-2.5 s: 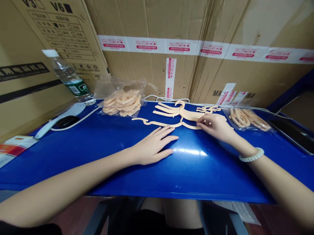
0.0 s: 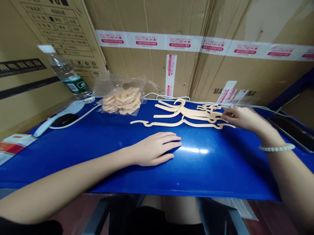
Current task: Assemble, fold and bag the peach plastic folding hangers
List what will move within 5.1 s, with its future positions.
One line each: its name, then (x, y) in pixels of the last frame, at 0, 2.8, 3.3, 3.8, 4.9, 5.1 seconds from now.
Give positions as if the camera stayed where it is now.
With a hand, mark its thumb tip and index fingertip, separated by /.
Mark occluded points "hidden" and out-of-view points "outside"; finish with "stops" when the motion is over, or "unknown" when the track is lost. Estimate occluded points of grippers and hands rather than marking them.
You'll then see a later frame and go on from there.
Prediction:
peach plastic folding hanger: (180, 112) (180, 112) (180, 112) (182, 112) (197, 114) (197, 115)
small peach hanger end piece: hidden hidden (169, 127) (148, 115) (146, 112) (146, 113)

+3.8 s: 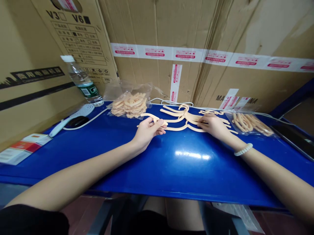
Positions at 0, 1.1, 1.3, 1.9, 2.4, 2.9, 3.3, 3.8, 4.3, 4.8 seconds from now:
peach plastic folding hanger: (185, 117) (200, 120) (200, 121) (198, 123) (196, 120) (199, 111) (194, 116) (190, 128) stops
small peach hanger end piece: (154, 119) (153, 117) (153, 118) (152, 119) (148, 117) (148, 120) (148, 128) stops
left hand: (166, 119)/(161, 122) (162, 120)/(157, 124) (161, 121)/(158, 125) (161, 123)/(157, 126) (160, 123)/(155, 123) (164, 120)/(159, 124) (180, 166)/(189, 164) (181, 164)/(184, 150) (181, 162)/(184, 149) (179, 156)/(179, 141)
right hand: (198, 123)/(198, 124) (212, 128)/(211, 127) (212, 127)/(211, 126) (212, 128)/(210, 128) (209, 131)/(207, 129) (210, 127)/(210, 125) (207, 132)/(210, 131) (206, 137)/(207, 138) (205, 134)/(205, 135) (207, 133)/(204, 130)

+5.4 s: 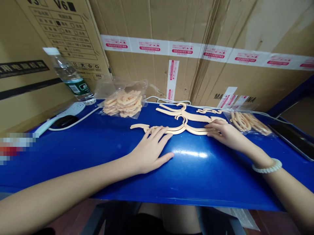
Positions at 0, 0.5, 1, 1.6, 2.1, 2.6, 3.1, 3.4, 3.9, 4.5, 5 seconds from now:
left hand: (173, 154)/(172, 136) (172, 151)/(168, 131) (173, 153)/(172, 134) (175, 163)/(180, 147) stops
right hand: (207, 132)/(204, 129) (207, 132)/(204, 130) (207, 132)/(204, 130) (207, 131)/(204, 131) (206, 131)/(203, 130) (206, 132)/(204, 131) (207, 131)/(204, 130) (207, 130)/(204, 130) (211, 128)/(207, 127) (226, 115)/(228, 120) (220, 112)/(216, 110)

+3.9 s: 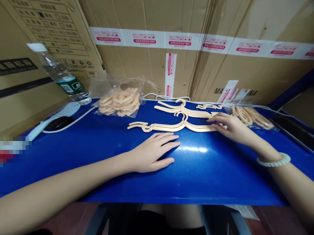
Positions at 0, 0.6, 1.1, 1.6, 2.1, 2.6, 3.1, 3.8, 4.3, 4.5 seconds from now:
peach plastic folding hanger: (181, 110) (181, 110) (181, 110) (181, 110) (181, 110) (181, 110) (185, 105) (199, 109) (199, 114) (196, 115)
small peach hanger end piece: (215, 106) (215, 106) (218, 105) (216, 104) (177, 118) (157, 125) (146, 114) stops
left hand: (173, 160)/(181, 145) (173, 160)/(181, 145) (174, 160)/(181, 145) (174, 160)/(182, 146) (177, 147)/(181, 137) (170, 127)/(167, 133) (163, 119)/(156, 120) (156, 116)/(151, 118) (155, 119)/(150, 120) (155, 120)/(149, 121)
right hand: (212, 124)/(208, 123) (228, 110)/(229, 115) (220, 107)/(216, 105) (219, 103)/(214, 102) (188, 119)/(193, 117) (191, 117)/(190, 118) (195, 111)/(196, 112) (208, 118)/(207, 116) (209, 119)/(207, 118) (206, 122)/(205, 121)

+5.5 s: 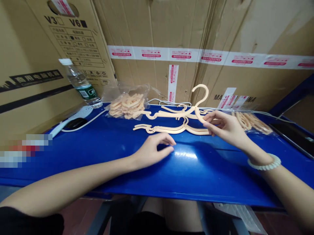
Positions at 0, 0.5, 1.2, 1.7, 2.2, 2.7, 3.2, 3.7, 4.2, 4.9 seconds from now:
peach plastic folding hanger: (195, 108) (185, 129) stops
small peach hanger end piece: (148, 115) (143, 135) (146, 130) stops
left hand: (173, 146)/(173, 145) (176, 164)/(180, 154) (176, 162)/(180, 149) (176, 162)/(180, 148) (176, 161)/(180, 150) (175, 161)/(180, 151) (175, 161)/(180, 151) (173, 152)/(170, 156) (173, 151)/(169, 153) (174, 154)/(167, 157)
right hand: (203, 125)/(204, 122) (199, 138)/(200, 138) (202, 137)/(203, 136) (204, 134)/(202, 134) (201, 140)/(203, 139) (202, 147)/(204, 148) (203, 148)/(206, 148) (203, 147)/(207, 148) (199, 146)/(206, 148) (199, 145)/(206, 148)

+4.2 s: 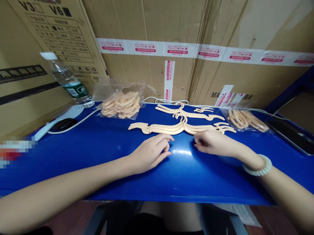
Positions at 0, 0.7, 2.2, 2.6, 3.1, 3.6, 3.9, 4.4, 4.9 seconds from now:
small peach hanger end piece: (199, 110) (199, 110) (200, 110) (199, 109) (205, 106) (175, 135) (163, 137) (156, 130) (146, 123)
left hand: (170, 151)/(165, 154) (171, 155)/(163, 158) (170, 157)/(172, 157) (169, 157)/(172, 156) (170, 156)/(173, 156) (173, 151)/(177, 143) (171, 138)/(168, 145) (170, 133)/(166, 140) (164, 129)/(159, 129)
right hand: (197, 146)/(204, 147) (197, 145)/(203, 147) (201, 110)/(197, 109) (202, 111)/(195, 110) (205, 106)/(201, 106) (184, 138)/(190, 137) (178, 142)/(180, 140) (203, 119)/(198, 117) (204, 117)/(205, 116)

